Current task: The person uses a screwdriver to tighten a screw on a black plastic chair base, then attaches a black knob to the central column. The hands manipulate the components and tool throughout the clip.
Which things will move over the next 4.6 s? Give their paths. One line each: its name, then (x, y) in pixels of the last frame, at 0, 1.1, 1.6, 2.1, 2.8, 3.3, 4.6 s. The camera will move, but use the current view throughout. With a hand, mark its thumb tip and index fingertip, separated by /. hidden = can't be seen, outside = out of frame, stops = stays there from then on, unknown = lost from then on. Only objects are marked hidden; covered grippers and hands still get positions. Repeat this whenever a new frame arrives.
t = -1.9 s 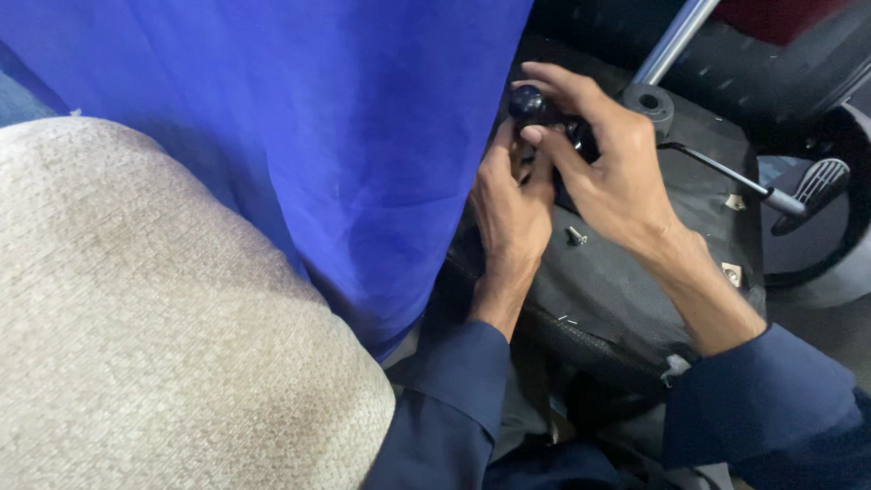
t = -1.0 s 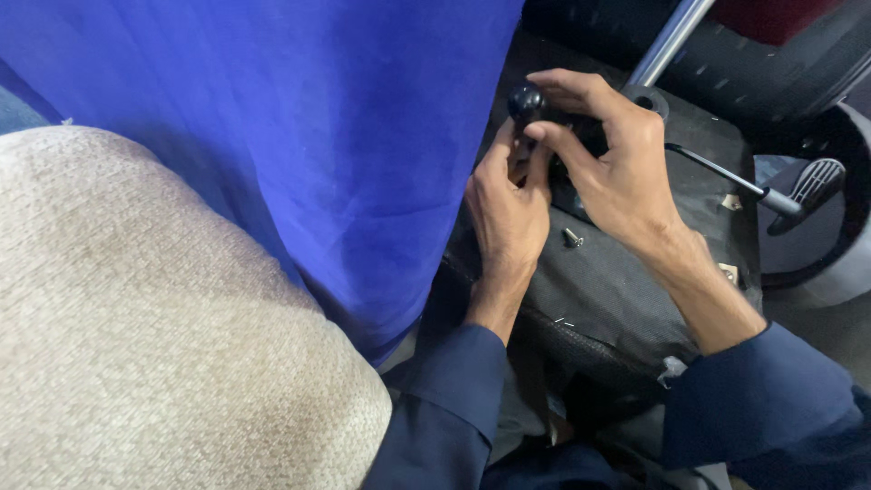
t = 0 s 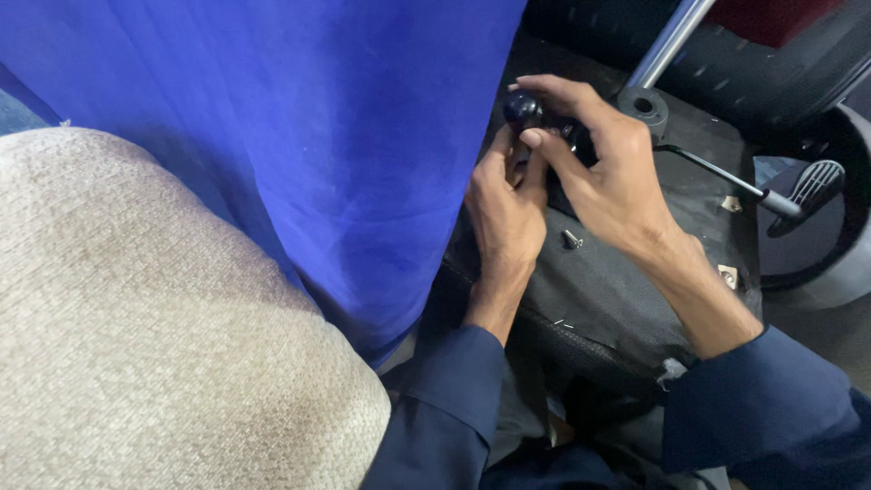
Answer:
black-handled screwdriver: (523, 113) (515, 136) (518, 135) (523, 136) (530, 150) (524, 132) (535, 140)
left hand: (542, 142)/(529, 121) (488, 144)/(514, 125) (492, 140)/(520, 126) (555, 145)/(541, 138) (556, 154)/(535, 158) (559, 146)/(545, 126) (560, 149)/(548, 143)
right hand: (532, 142)/(529, 86) (505, 171)/(509, 105) (514, 172)/(525, 106) (526, 156)/(534, 111) (509, 187)/(534, 118) (504, 173)/(536, 100) (521, 153)/(548, 97)

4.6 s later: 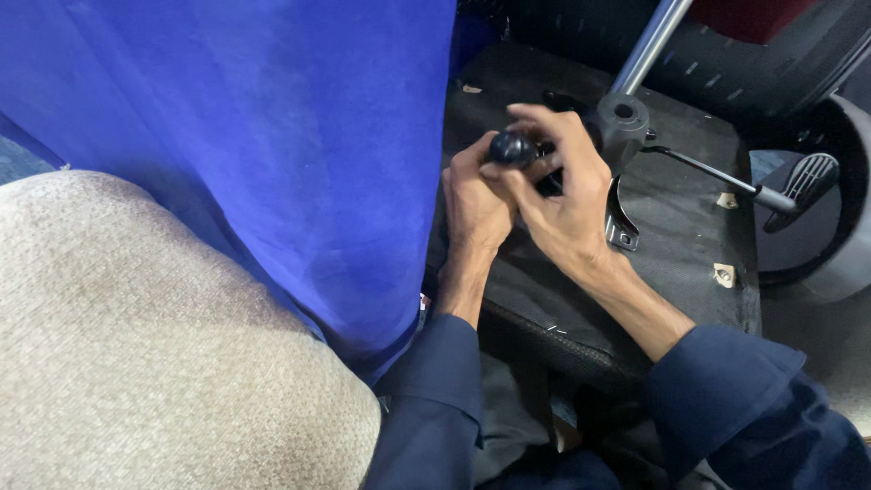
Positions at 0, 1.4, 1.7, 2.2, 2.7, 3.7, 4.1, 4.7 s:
black-handled screwdriver: (510, 150) (505, 135) (503, 149) (508, 157) (506, 155) (504, 150) (508, 138) (539, 130)
left hand: (537, 156)/(526, 151) (524, 158)/(517, 144) (535, 163)/(520, 146) (523, 159)/(510, 150) (522, 158)/(511, 154) (536, 162)/(522, 146) (538, 159)/(529, 152) (548, 157)/(544, 131)
right hand: (496, 164)/(516, 109) (505, 160)/(510, 105) (494, 167)/(524, 102) (493, 174)/(509, 117) (491, 179)/(508, 122) (487, 193)/(509, 123) (508, 158)/(512, 112) (531, 149)/(548, 109)

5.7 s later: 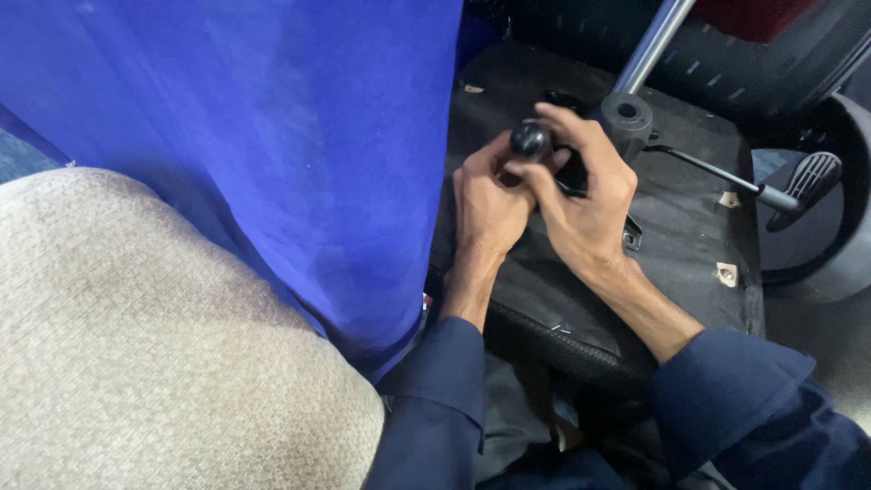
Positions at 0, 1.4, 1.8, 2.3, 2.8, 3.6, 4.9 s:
black-handled screwdriver: (529, 143) (515, 149) (521, 132) (521, 133) (508, 149) (506, 146) (511, 152)
left hand: (552, 160)/(543, 131) (537, 160)/(520, 151) (537, 153)/(530, 140) (539, 156)/(536, 136) (536, 163)/(529, 146) (528, 157)/(524, 147) (525, 158)/(509, 155)
right hand: (511, 160)/(539, 102) (495, 188)/(520, 126) (525, 159)/(534, 111) (522, 157)/(539, 104) (503, 169)/(519, 115) (496, 166)/(517, 118) (490, 174)/(511, 118)

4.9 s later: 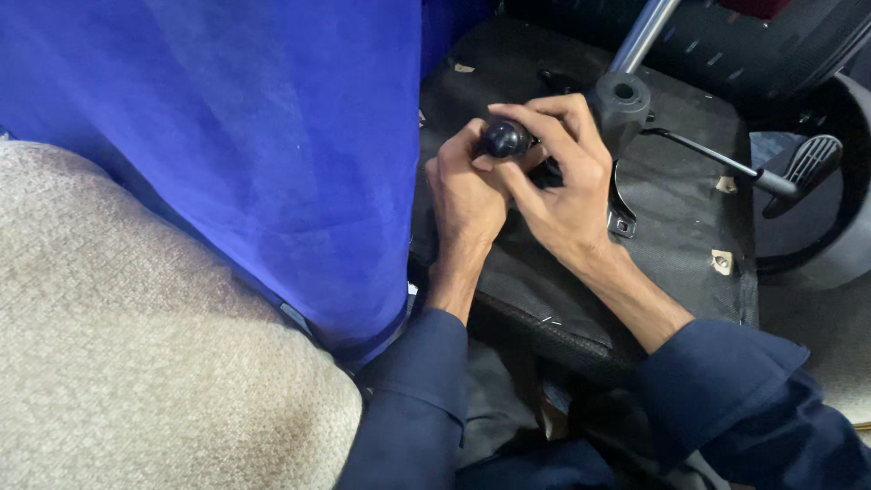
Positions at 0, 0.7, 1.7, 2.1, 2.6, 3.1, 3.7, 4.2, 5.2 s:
black-handled screwdriver: (505, 140) (505, 149) (498, 132) (487, 149) (494, 146) (494, 148) (497, 148) (495, 149) (489, 156)
right hand: (484, 163)/(505, 104) (484, 172)/(516, 113) (498, 157)/(504, 107) (472, 175)/(483, 120) (468, 171)/(490, 114) (478, 169)/(496, 117) (477, 165)/(500, 106) (478, 172)/(500, 110) (475, 175)/(490, 124)

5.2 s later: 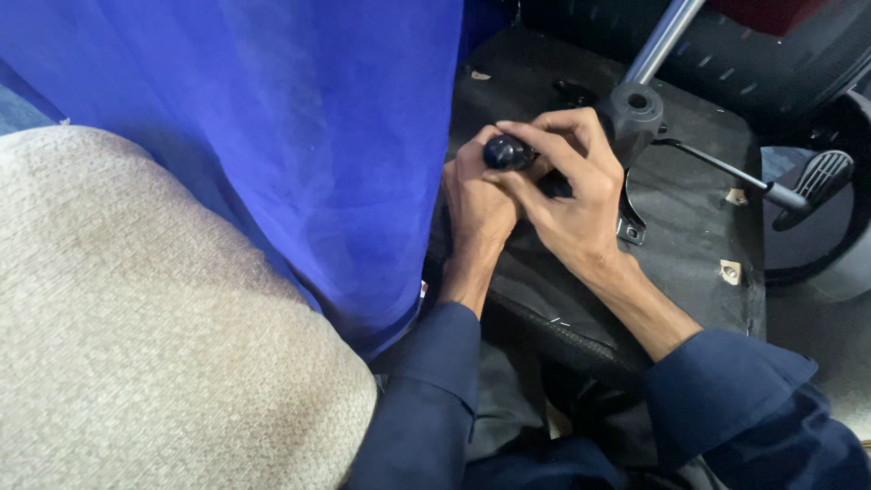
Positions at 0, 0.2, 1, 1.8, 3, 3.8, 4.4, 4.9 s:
black-handled screwdriver: (505, 154) (509, 133) (506, 155) (505, 163) (516, 149) (511, 150) (514, 145) (510, 167)
left hand: (544, 157)/(515, 150) (536, 154)/(531, 141) (540, 157)/(525, 142) (536, 155)/(532, 153) (541, 160)/(539, 158) (541, 161)/(534, 158) (541, 164)/(541, 151) (544, 158)/(531, 154)
right hand: (492, 172)/(509, 122) (507, 150)/(517, 101) (491, 185)/(510, 130) (492, 186)/(513, 133) (506, 171)/(522, 117) (500, 181)/(520, 124) (507, 164)/(521, 115) (489, 182)/(513, 133)

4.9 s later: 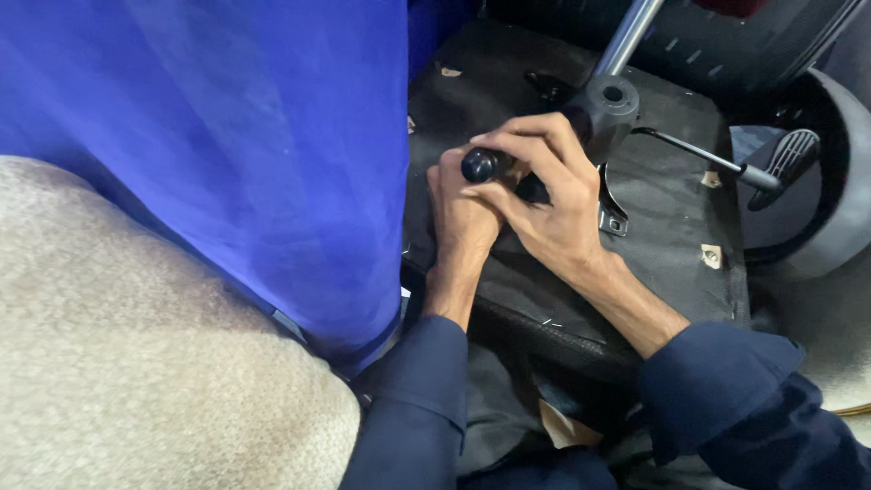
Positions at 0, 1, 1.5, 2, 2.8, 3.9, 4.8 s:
black-handled screwdriver: (483, 166) (480, 158) (490, 146) (487, 181) (494, 216) (492, 211) (468, 208)
left hand: (517, 155)/(504, 151) (514, 151)/(496, 147) (504, 153)/(505, 139) (475, 128)/(489, 175) (515, 163)/(495, 182) (518, 157)/(510, 188) (523, 173)/(472, 171)
right hand: (461, 183)/(483, 132) (479, 178)/(475, 125) (496, 165)/(485, 114) (493, 209)/(479, 152) (513, 198)/(492, 210) (513, 196)/(490, 202) (488, 185)/(464, 196)

